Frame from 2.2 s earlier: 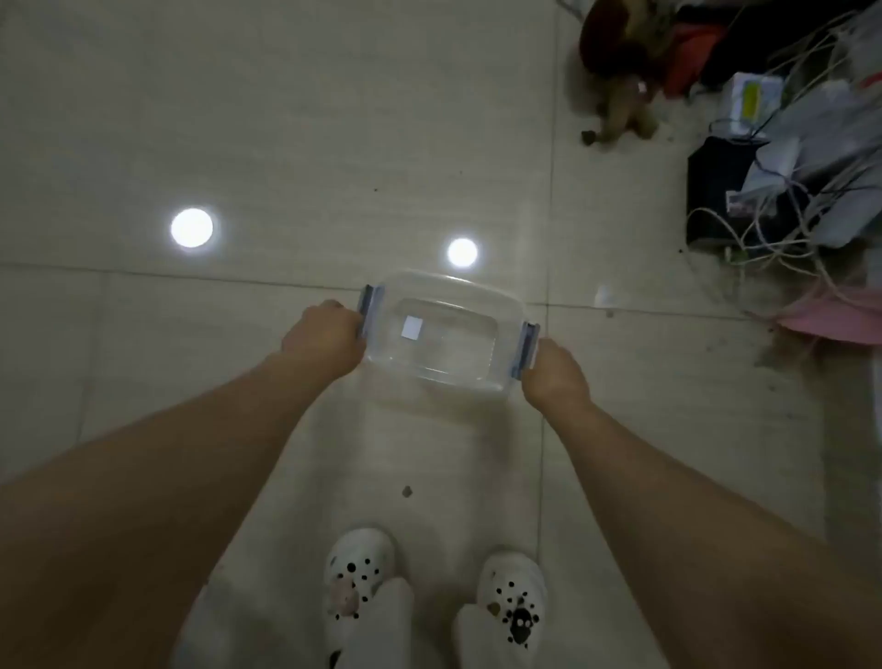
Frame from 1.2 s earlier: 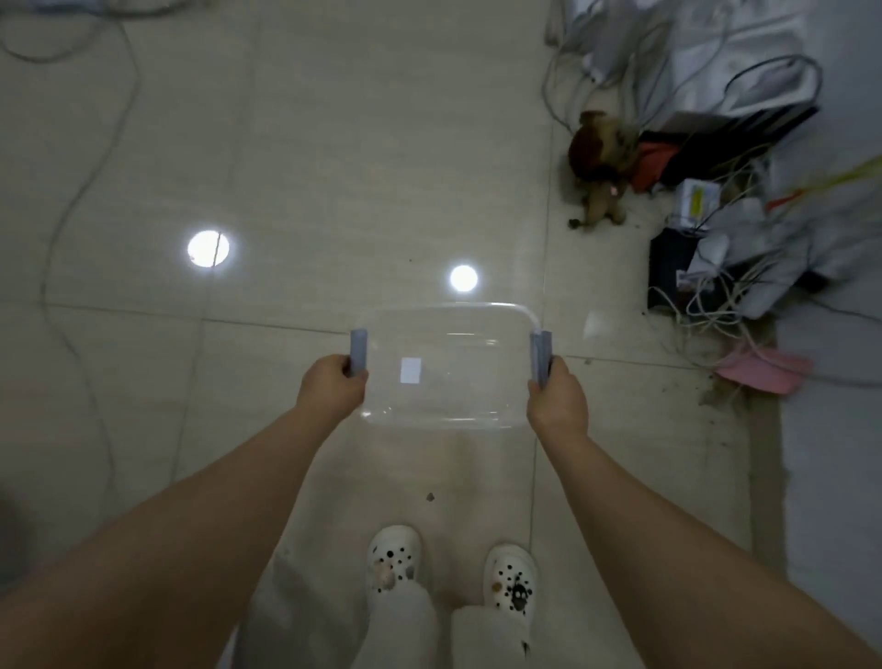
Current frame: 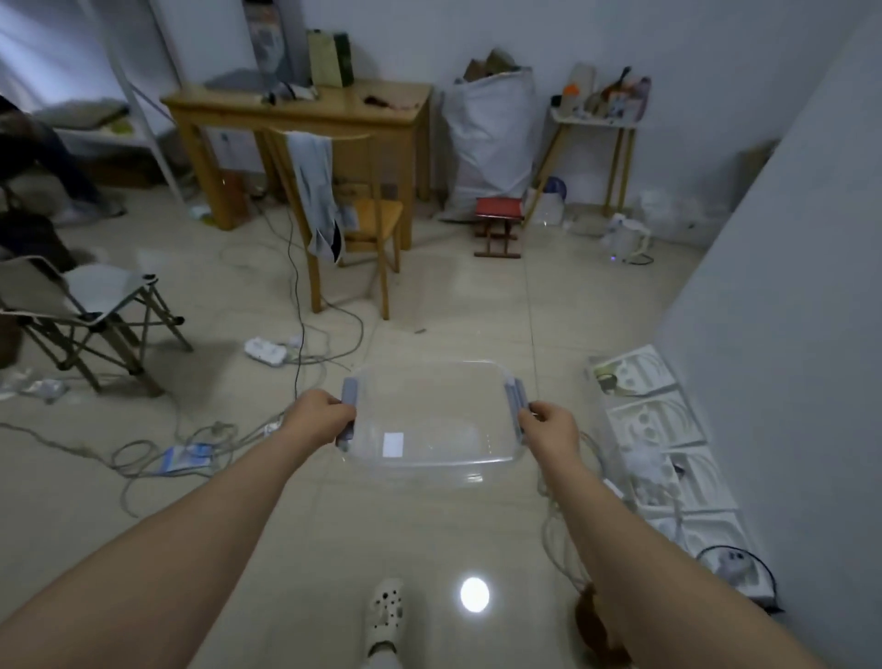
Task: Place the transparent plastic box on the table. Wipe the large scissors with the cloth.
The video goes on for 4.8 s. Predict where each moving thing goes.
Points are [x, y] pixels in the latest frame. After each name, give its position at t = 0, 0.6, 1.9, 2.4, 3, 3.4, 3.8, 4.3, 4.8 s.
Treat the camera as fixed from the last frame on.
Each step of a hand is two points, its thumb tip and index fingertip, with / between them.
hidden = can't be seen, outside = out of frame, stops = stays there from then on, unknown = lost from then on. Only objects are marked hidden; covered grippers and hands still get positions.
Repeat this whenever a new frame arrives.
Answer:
transparent plastic box: [433, 418] [490, 218] [432, 96] [384, 80] [354, 63] [342, 68] [350, 74] stops
left hand: [345, 418]/[349, 433] [436, 211]/[437, 212] [407, 84]/[408, 84] [370, 64]/[368, 67] [335, 54]/[337, 52] [321, 63]/[322, 65] [329, 67]/[331, 70] [358, 61]/[358, 58] [361, 80]/[362, 74]
right hand: [522, 415]/[522, 432] [545, 221]/[551, 224] [461, 86]/[459, 89] [412, 61]/[410, 65] [378, 52]/[378, 54] [365, 63]/[367, 65] [373, 69]/[374, 71] [371, 63]/[372, 62] [379, 80]/[380, 78]

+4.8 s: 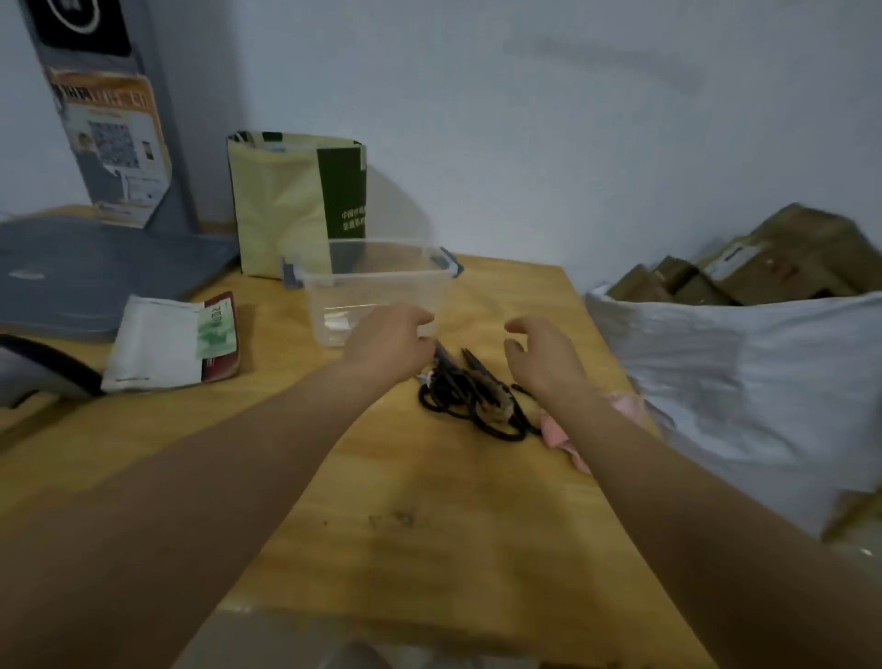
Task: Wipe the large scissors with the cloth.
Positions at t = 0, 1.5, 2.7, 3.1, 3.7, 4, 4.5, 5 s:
large scissors with a wrapped handle: [481, 395] [481, 395] [420, 357] [411, 332] [409, 357] [432, 364] [434, 355] [435, 352]
pink cloth: [586, 430] [558, 403] [511, 429] [482, 444] [516, 356] [467, 359] [469, 361] [460, 359]
left hand: [428, 337]/[432, 307] [458, 407]/[443, 404] [343, 357]/[353, 331] [405, 342]/[401, 329] [416, 379]/[422, 363] [435, 379]/[443, 367] [441, 369]/[448, 352] [444, 373]/[451, 356]
right hand: [510, 337]/[506, 320] [585, 370]/[568, 351] [481, 369]/[482, 376] [442, 361]/[450, 383] [530, 320]/[521, 290] [471, 336]/[458, 326] [461, 348]/[457, 336] [436, 373]/[450, 336]

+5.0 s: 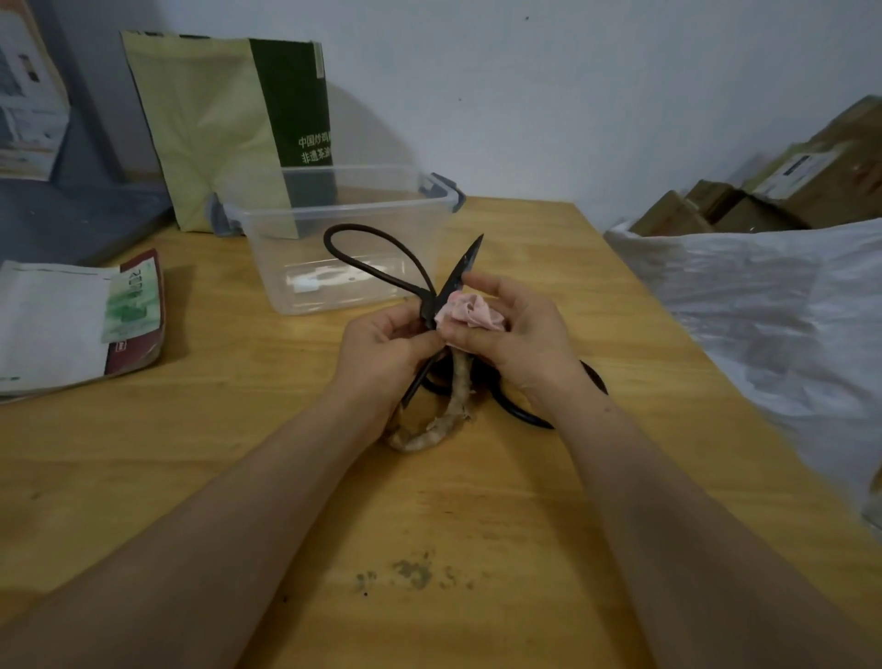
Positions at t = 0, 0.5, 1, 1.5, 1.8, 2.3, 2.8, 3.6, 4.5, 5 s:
large scissors with a wrapped handle: [433, 308] [433, 304] [443, 308] [443, 306] [451, 308] [438, 309] [445, 313] [437, 311] [429, 305] [428, 305]
pink cloth: [470, 313] [474, 305] [490, 299] [487, 294] [504, 301] [486, 314] [493, 326] [479, 326] [483, 333] [475, 331]
left hand: [450, 335]/[457, 309] [447, 337]/[457, 304] [450, 339]/[460, 306] [458, 339]/[469, 300] [454, 337]/[466, 301] [458, 338]/[455, 301] [454, 341]/[454, 306] [448, 338]/[446, 303] [437, 327]/[439, 297] [432, 312]/[441, 304]
right hand: [438, 334]/[454, 282] [440, 308]/[461, 309] [461, 296]/[472, 282] [454, 291]/[471, 282] [477, 293]/[493, 276] [454, 320]/[458, 309] [464, 329]/[470, 312] [456, 315]/[452, 314] [460, 315]/[454, 319] [447, 314]/[436, 309]

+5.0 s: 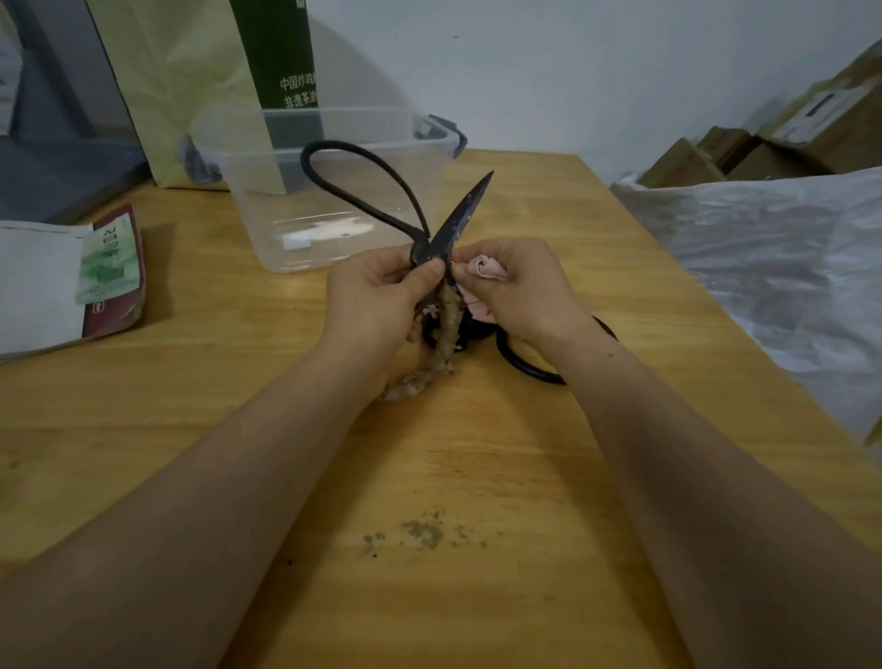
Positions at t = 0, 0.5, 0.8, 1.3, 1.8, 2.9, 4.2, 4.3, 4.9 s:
large scissors with a wrapped handle: [430, 255] [422, 257] [426, 253] [422, 248] [415, 244] [414, 249] [409, 250] [403, 248] [402, 246]
pink cloth: [481, 284] [529, 280] [474, 275] [470, 286] [471, 290] [473, 301] [501, 317] [504, 316] [513, 318]
left hand: [435, 263]/[444, 254] [427, 263]/[437, 254] [431, 261]/[441, 248] [428, 259]/[438, 244] [420, 254]/[430, 240] [419, 257]/[428, 248] [414, 260]/[419, 254] [410, 258]/[412, 252] [409, 257]/[413, 250]
right hand: [450, 265]/[439, 261] [515, 234]/[504, 228] [455, 220]/[446, 235] [457, 248]/[444, 244] [453, 253]/[444, 248] [446, 268]/[443, 262] [475, 293]/[470, 278] [478, 295]/[474, 281] [481, 293]/[478, 279]

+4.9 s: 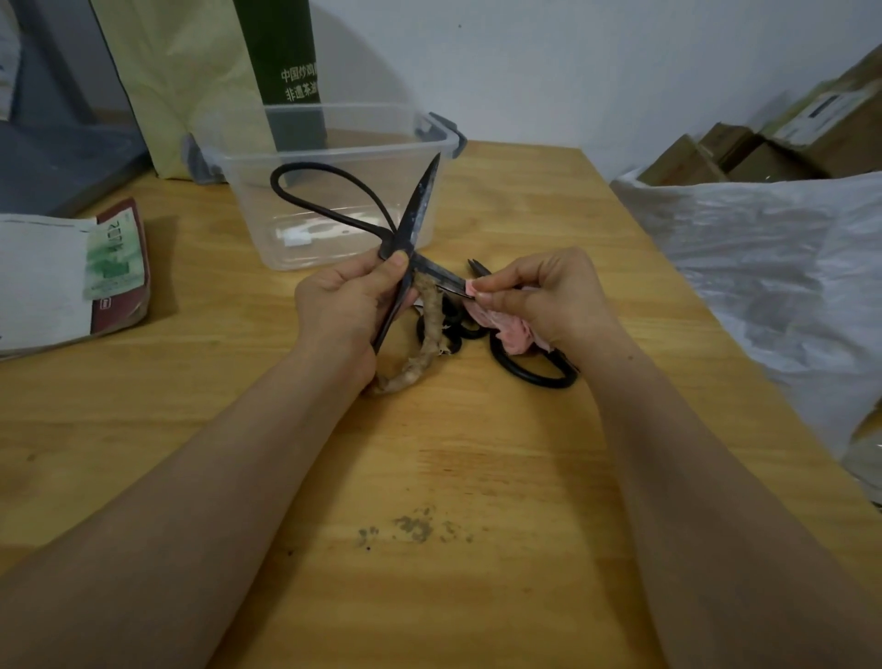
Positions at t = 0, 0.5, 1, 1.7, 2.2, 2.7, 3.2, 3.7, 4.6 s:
large scissors with a wrapped handle: [400, 251] [420, 250] [433, 252] [439, 251] [445, 255] [438, 255] stops
pink cloth: [506, 323] [521, 271] [476, 288] [479, 292] [487, 305] [486, 304] [487, 303] [493, 314] [494, 310]
left hand: [407, 262]/[410, 255] [421, 259]/[429, 247] [432, 267]/[447, 253] [439, 265]/[453, 255] [441, 274]/[451, 255] [438, 269]/[451, 265] [434, 264]/[447, 256] [437, 266]/[446, 258] [434, 266]/[442, 246]
right hand: [476, 297]/[473, 284] [526, 217]/[508, 205] [482, 281]/[465, 254] [465, 266]/[447, 255] [458, 278]/[449, 272] [455, 265]/[448, 260] [454, 268]/[447, 261] [452, 272]/[454, 280] [469, 277]/[464, 269]

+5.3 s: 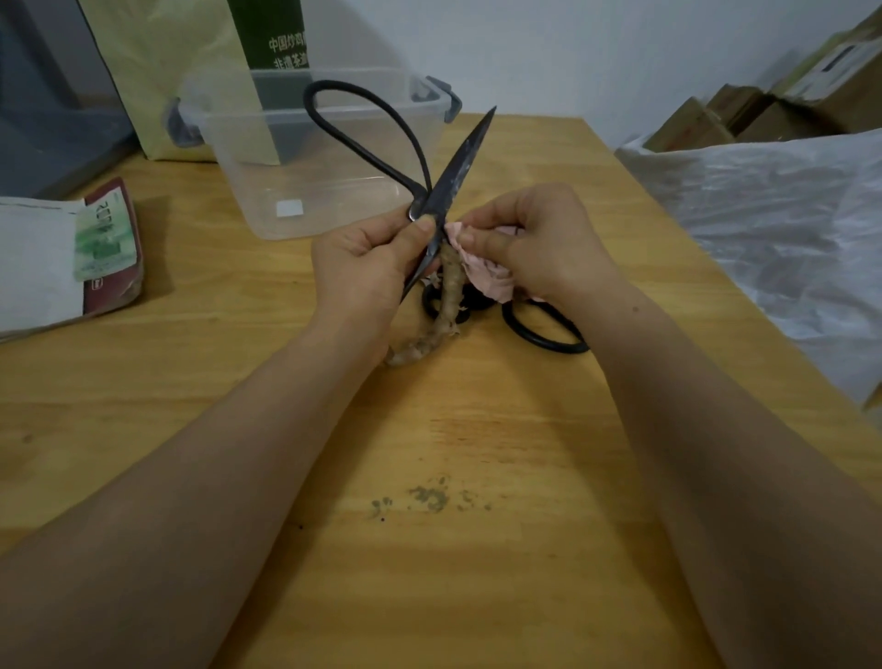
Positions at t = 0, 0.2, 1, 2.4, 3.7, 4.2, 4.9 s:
large scissors with a wrapped handle: [430, 212] [423, 216] [417, 216] [426, 224] [418, 221] [407, 214] [421, 215]
pink cloth: [484, 268] [506, 290] [481, 274] [477, 265] [507, 269] [498, 267] [492, 228]
left hand: [429, 229]/[441, 215] [428, 228]/[437, 215] [420, 226]/[431, 215] [429, 233]/[439, 228] [419, 224]/[427, 220] [404, 214]/[412, 213] [420, 221]/[427, 213]
right hand: [458, 232]/[453, 225] [479, 260]/[470, 254] [461, 238]/[456, 232] [471, 237]/[463, 236] [502, 239]/[487, 234] [489, 235]/[479, 229] [491, 204]/[479, 189]

